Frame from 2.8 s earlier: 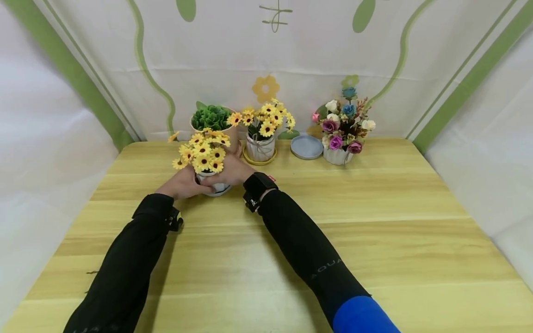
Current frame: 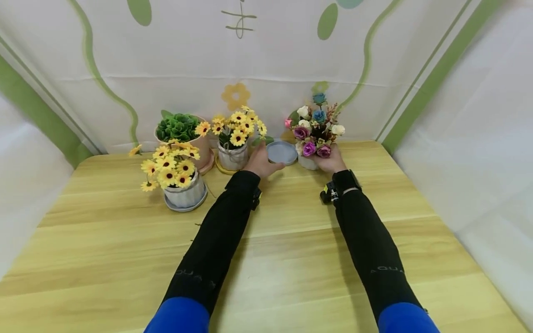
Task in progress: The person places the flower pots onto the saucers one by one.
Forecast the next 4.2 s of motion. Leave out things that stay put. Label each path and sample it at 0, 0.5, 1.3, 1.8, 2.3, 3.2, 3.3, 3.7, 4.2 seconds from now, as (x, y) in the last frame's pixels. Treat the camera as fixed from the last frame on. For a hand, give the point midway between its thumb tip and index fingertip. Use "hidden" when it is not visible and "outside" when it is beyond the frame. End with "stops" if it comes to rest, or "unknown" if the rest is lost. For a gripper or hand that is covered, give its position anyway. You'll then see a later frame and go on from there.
blue-gray round saucer: (281, 154) (285, 152) (276, 176) (260, 218) (246, 244) stops
white pot of multicolored roses: hidden hidden (314, 141) (314, 140) (312, 147) (309, 161) (309, 163) (302, 175) (293, 192)
left hand: (275, 150) (278, 150) (270, 172) (254, 215) (241, 242) unknown

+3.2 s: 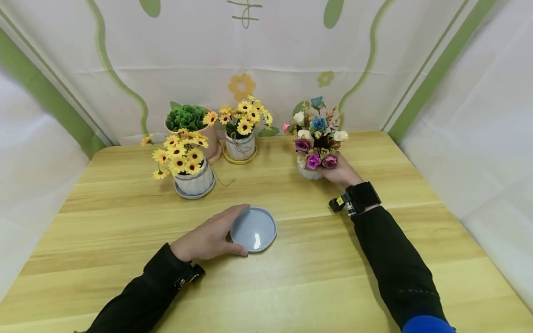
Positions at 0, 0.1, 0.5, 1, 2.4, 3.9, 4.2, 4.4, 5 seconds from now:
blue-gray round saucer: (253, 230) (253, 230) (253, 229) (253, 229) (252, 229) hidden hidden hidden (250, 210)
white pot of multicolored roses: (315, 150) (314, 152) (307, 163) (299, 179) (280, 189) (246, 219) (246, 216) (246, 209) (245, 180)
right hand: (313, 155) (312, 158) (309, 171) (301, 186) (285, 196) (247, 230) unknown

